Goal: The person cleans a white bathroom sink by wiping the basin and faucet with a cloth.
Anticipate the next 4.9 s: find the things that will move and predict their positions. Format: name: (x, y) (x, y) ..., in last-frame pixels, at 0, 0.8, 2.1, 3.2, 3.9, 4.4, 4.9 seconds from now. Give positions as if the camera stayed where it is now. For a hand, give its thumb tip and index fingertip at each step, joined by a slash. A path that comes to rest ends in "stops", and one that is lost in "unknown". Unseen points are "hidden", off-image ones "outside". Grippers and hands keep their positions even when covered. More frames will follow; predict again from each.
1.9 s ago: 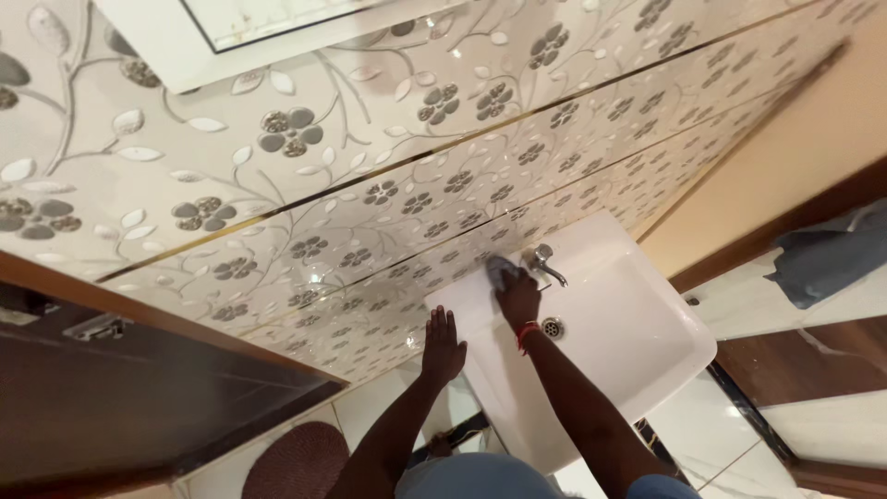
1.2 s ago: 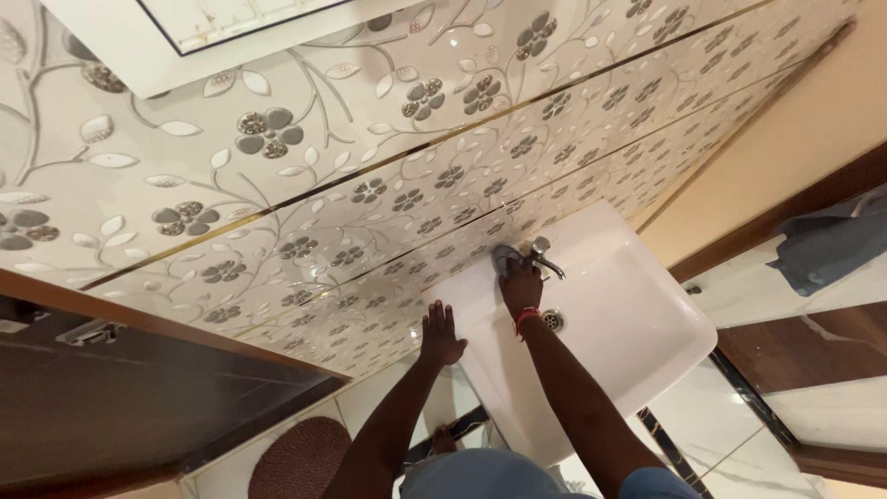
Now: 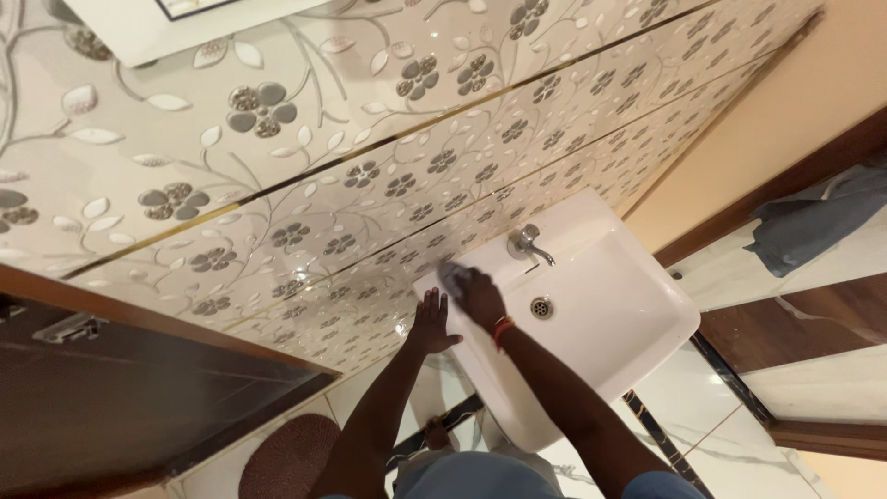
grey oval scrubber: (456, 279) (496, 347) (621, 280) (608, 244) (548, 270) (603, 261) (541, 328)
left hand: (465, 337)/(443, 291) (462, 337)/(445, 295) (518, 330)/(489, 297) (531, 320)/(504, 294) stops
right hand: (458, 298)/(459, 274) (493, 364)/(499, 342) (623, 286)/(621, 267) (624, 249)/(605, 237) (550, 280)/(541, 264) (599, 274)/(606, 259) (552, 338)/(544, 317)

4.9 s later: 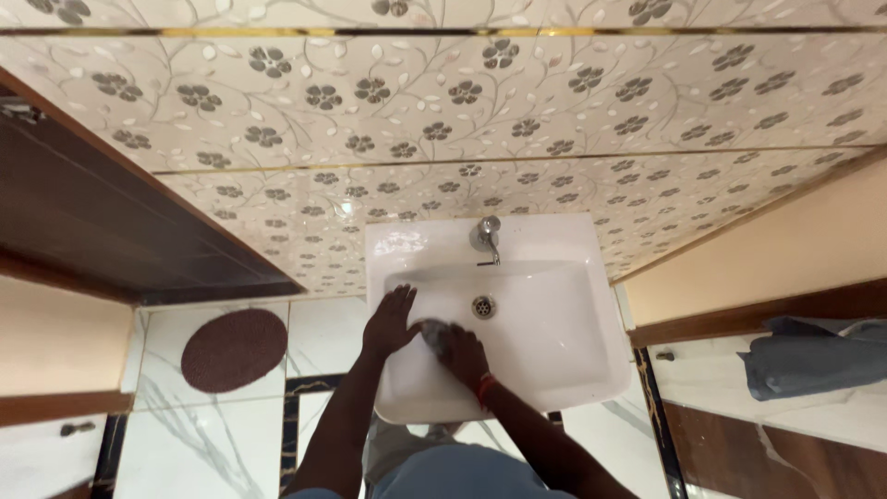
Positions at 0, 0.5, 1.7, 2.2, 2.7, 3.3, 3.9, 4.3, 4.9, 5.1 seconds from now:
grey oval scrubber: (438, 337) (544, 299) (483, 349) (483, 298) (452, 356) (520, 294) (427, 311) (507, 304) (545, 231) (545, 234)
right hand: (443, 350)/(446, 328) (537, 314)/(545, 292) (483, 354)/(483, 340) (489, 303)/(483, 285) (459, 363)/(449, 347) (525, 302)/(528, 278) (431, 325)/(430, 307) (494, 319)/(516, 290) (534, 246)/(550, 225) (533, 249)/(552, 227)

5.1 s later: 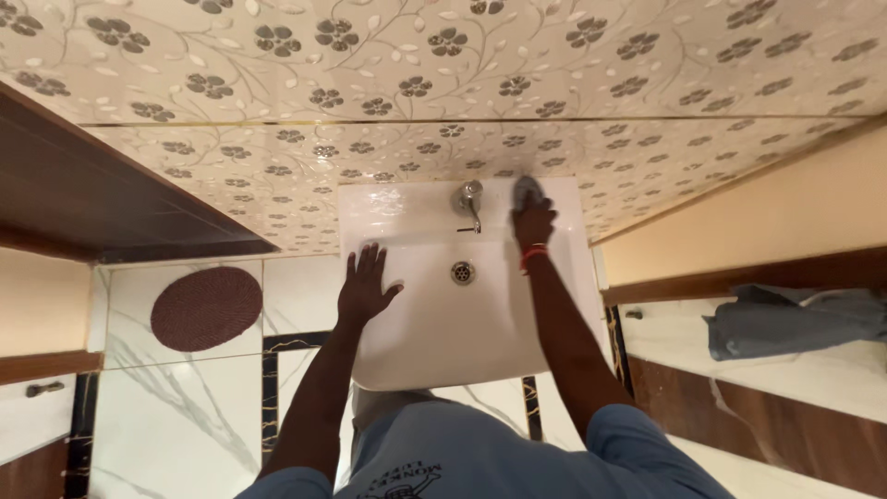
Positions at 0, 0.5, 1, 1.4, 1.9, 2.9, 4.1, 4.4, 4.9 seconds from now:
grey oval scrubber: (527, 194) (511, 187) (515, 187) (542, 184) (545, 193) (416, 203) (437, 201) (391, 198) (431, 183)
chrome faucet knob: (473, 189) (473, 189) (473, 189) (473, 189) (473, 189) (473, 189) hidden hidden (488, 175)
left hand: (402, 284)/(381, 249) (403, 284)/(381, 250) (402, 284)/(380, 248) (399, 282)/(376, 245) (396, 282)/(371, 244) (417, 216)/(414, 194) (436, 219)/(428, 190) (389, 213)/(380, 186) (424, 204)/(421, 177)
right hand: (513, 209)/(534, 187) (493, 202)/(509, 177) (496, 203)/(517, 180) (522, 198)/(543, 175) (528, 199)/(549, 178) (419, 221)/(420, 200) (467, 198)/(459, 172) stops

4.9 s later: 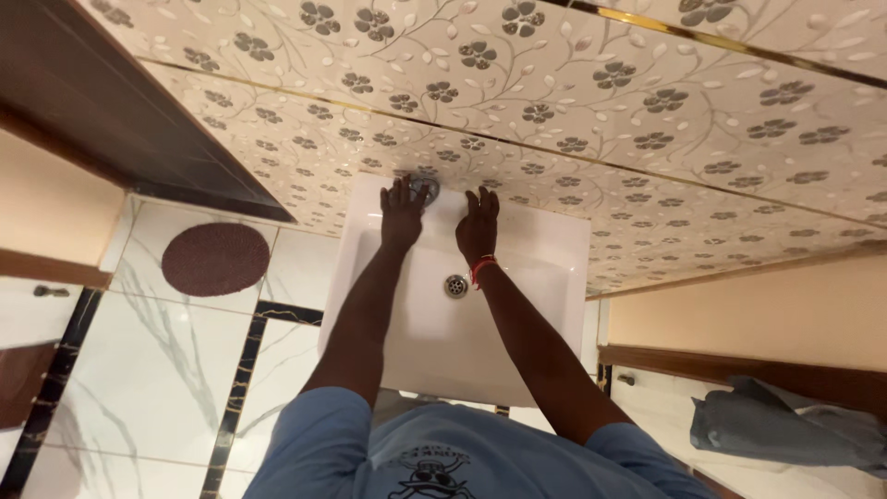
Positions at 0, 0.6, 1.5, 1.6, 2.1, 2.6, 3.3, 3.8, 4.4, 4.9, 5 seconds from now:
grey oval scrubber: (420, 190) (427, 298) (430, 290) stops
left hand: (423, 212)/(427, 185) (422, 318)/(432, 284) (470, 258)/(474, 264) (476, 269)/(472, 268) (462, 259)/(464, 260) (463, 260)/(460, 257) (456, 263)/(451, 258) (464, 270)/(460, 261) (469, 258)/(474, 261) (497, 284)/(495, 286) (496, 291)/(496, 291)
right hand: (470, 218)/(469, 193) (465, 196)/(471, 191) (463, 237)/(456, 239) (463, 237)/(456, 239) (443, 259)/(442, 254) (462, 247)/(443, 243) (442, 246)/(427, 254) (461, 243)/(445, 254) (466, 242)/(457, 257) stops

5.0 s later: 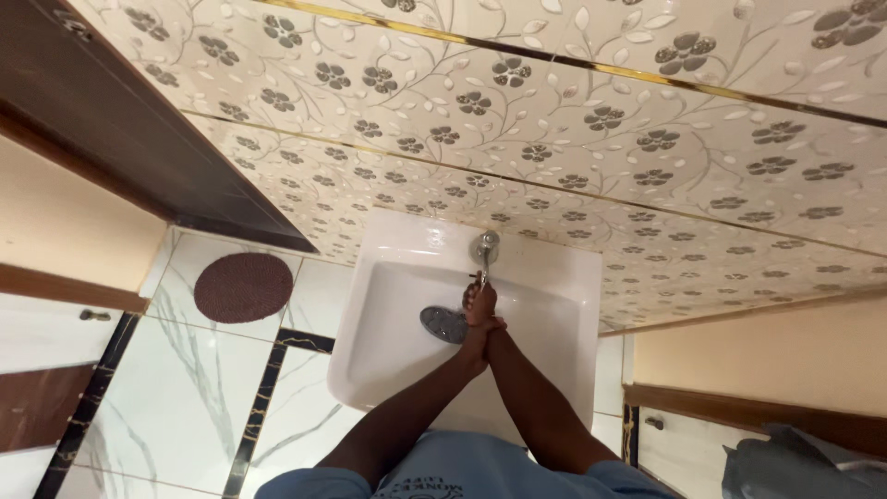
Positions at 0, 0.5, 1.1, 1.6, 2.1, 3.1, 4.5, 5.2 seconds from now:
left hand: (501, 320)/(501, 319) (513, 320)/(506, 328) (477, 275)/(479, 283) (476, 276)/(482, 283) (470, 280)/(483, 279) (458, 287)/(468, 285) (481, 275)/(487, 277) (409, 293)/(416, 290)
right hand: (473, 269)/(466, 279) (472, 276)/(464, 283) (511, 257)/(507, 262) (508, 247)/(500, 253) (476, 272)/(473, 272) (484, 274)/(478, 274) (526, 260)/(522, 260) (440, 313)/(443, 317)

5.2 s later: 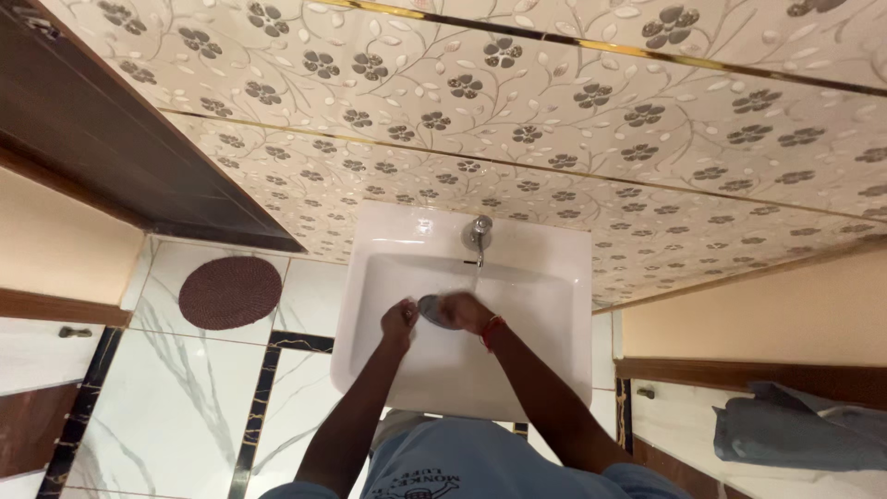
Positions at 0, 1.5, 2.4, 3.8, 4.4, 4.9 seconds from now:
left hand: (408, 296)/(414, 292) (479, 288)/(483, 289) (476, 291)/(480, 292) (467, 262)/(464, 271) (447, 282)/(457, 289) (461, 280)/(463, 276)
right hand: (441, 313)/(444, 316) (499, 290)/(496, 296) (508, 320)/(510, 321) (514, 308)/(509, 314) (499, 267)/(496, 272) (502, 275)/(510, 263)

